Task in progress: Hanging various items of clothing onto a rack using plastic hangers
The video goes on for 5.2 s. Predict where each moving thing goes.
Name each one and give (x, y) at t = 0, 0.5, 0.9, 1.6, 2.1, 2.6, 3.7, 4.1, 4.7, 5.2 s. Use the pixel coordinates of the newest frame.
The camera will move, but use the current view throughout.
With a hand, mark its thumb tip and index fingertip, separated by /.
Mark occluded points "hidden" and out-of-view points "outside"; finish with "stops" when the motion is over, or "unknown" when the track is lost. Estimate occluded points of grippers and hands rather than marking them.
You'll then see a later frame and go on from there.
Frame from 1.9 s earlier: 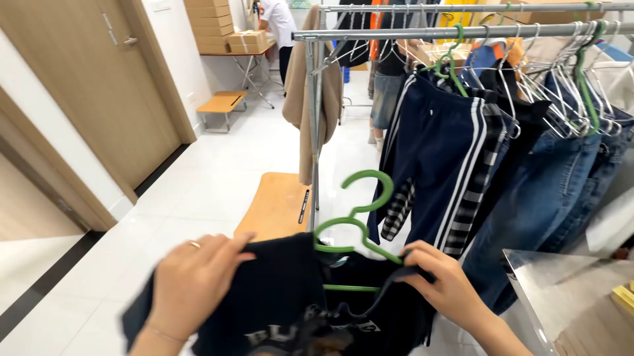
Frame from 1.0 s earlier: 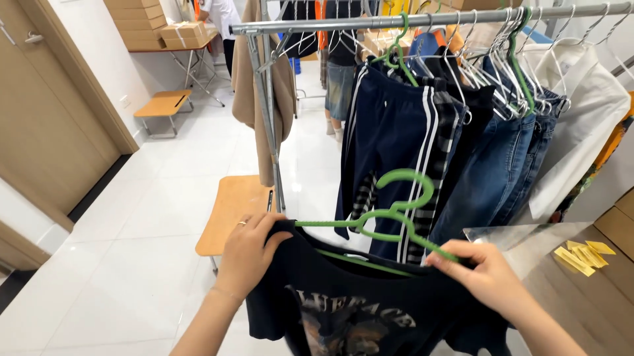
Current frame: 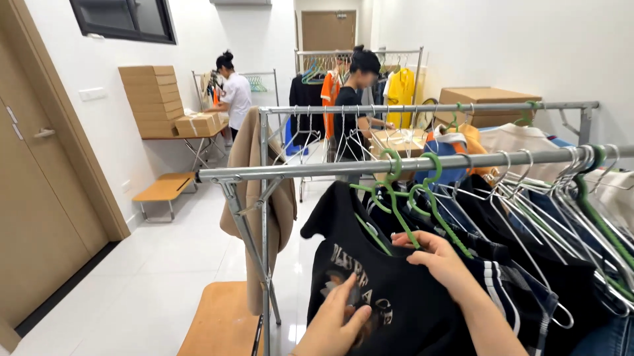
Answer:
black graphic T-shirt: (381, 297) (392, 308) stops
left hand: (368, 308)/(356, 275) (390, 345)/(384, 314) outside unknown
right hand: (411, 260)/(396, 246) outside/(434, 331) outside unknown

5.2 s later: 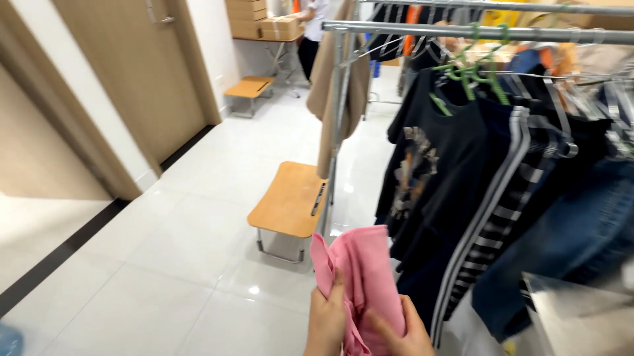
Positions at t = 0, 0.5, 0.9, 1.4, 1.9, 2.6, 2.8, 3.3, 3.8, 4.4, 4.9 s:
pink lace-trimmed top: (362, 287) (339, 224) (322, 194) (326, 248) (375, 226) (352, 237) (357, 232) (383, 219) (384, 203) (377, 151) (387, 155)
left hand: (341, 265)/(349, 288) (325, 158)/(318, 151) (313, 160)/(325, 166) (273, 240)/(265, 235) (362, 217)/(357, 227) (352, 218)/(358, 216) (299, 215)/(305, 210) (328, 210)/(327, 211) (310, 186)/(312, 180) (372, 132)/(373, 137) (377, 130)/(376, 137)
right hand: (373, 310)/(380, 303) (372, 243)/(360, 258) (362, 236)/(335, 256) (360, 197)/(352, 200) (355, 236)/(365, 218) (362, 207)/(357, 210) (412, 181)/(406, 182) (454, 160)/(445, 168) (460, 169)/(451, 181) outside (614, 134)/outside

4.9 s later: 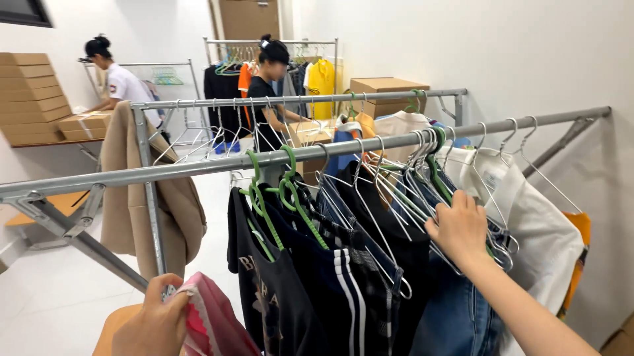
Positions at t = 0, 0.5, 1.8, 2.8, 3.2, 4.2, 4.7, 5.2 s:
pink lace-trimmed top: (213, 321) outside outside outside outside outside (285, 314) (271, 314)
white wire hanger: hidden (431, 223) outside outside outside outside (241, 232) (251, 220)
left hand: (178, 301)/(181, 312) (143, 352)/(152, 355) unknown
right hand: (431, 220)/(445, 218) (446, 217)/(460, 234) outside outside outside outside (255, 272)/(255, 277) (294, 327)/(292, 296)

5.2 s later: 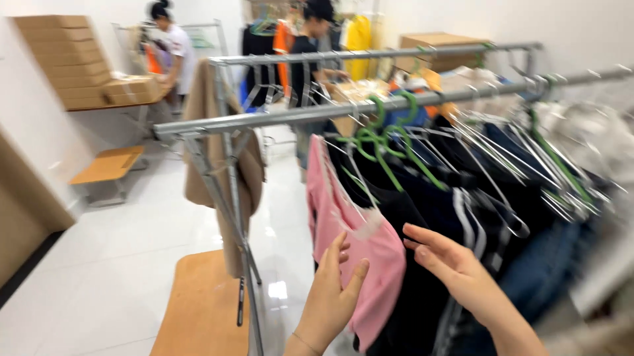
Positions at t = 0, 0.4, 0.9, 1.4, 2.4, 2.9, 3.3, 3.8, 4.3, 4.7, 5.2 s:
dark green shirt: hidden hidden hidden hidden hidden hidden hidden outside outside (411, 297) (372, 338)
left hand: (365, 263)/(345, 232) (408, 337)/(410, 315) outside unknown
right hand: (418, 253)/(406, 229) outside unknown

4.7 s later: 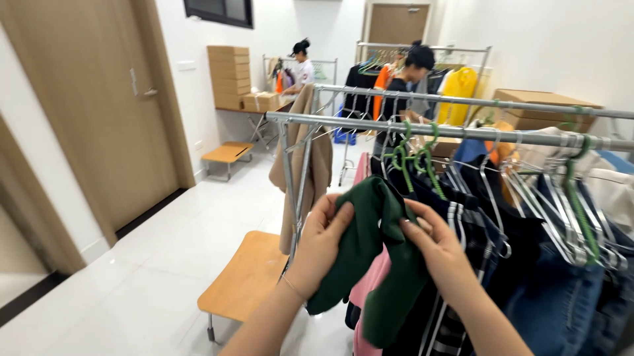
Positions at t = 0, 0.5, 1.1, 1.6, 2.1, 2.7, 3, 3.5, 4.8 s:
dark green shirt: (374, 247) (345, 276) (289, 270) (284, 285) (294, 324) (338, 335) (348, 345) (343, 345) outside
left hand: (351, 207)/(353, 207) (319, 253)/(313, 243) (220, 208)/(234, 198) (272, 268)/(233, 236) (298, 284)/(306, 291) (307, 292)/(285, 274) (339, 318)/(339, 310) (318, 318)/(311, 317) (382, 267)/(411, 259)
right hand: (405, 223)/(398, 207) (369, 216)/(356, 210) (353, 256)/(357, 258) (316, 233)/(306, 228) (341, 303)/(328, 272) (355, 287)/(359, 296) (330, 315)/(332, 295) (366, 302)/(365, 306) outside/(533, 347)

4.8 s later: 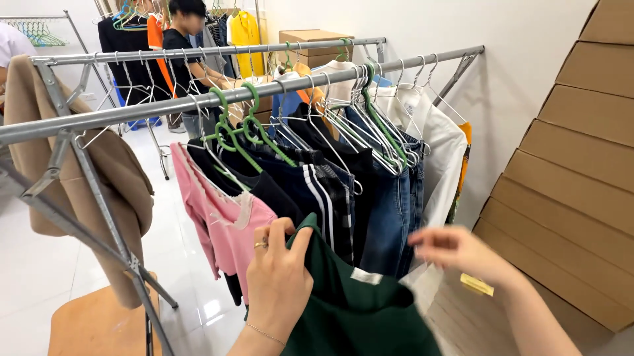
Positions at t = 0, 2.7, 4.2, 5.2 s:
dark green shirt: (357, 311) outside outside (188, 298)
white wire hanger: hidden outside outside (237, 245)
left hand: (281, 263)/(305, 238) outside outside (161, 288)/(125, 288)
right hand: (416, 250)/(408, 243) outside outside unknown

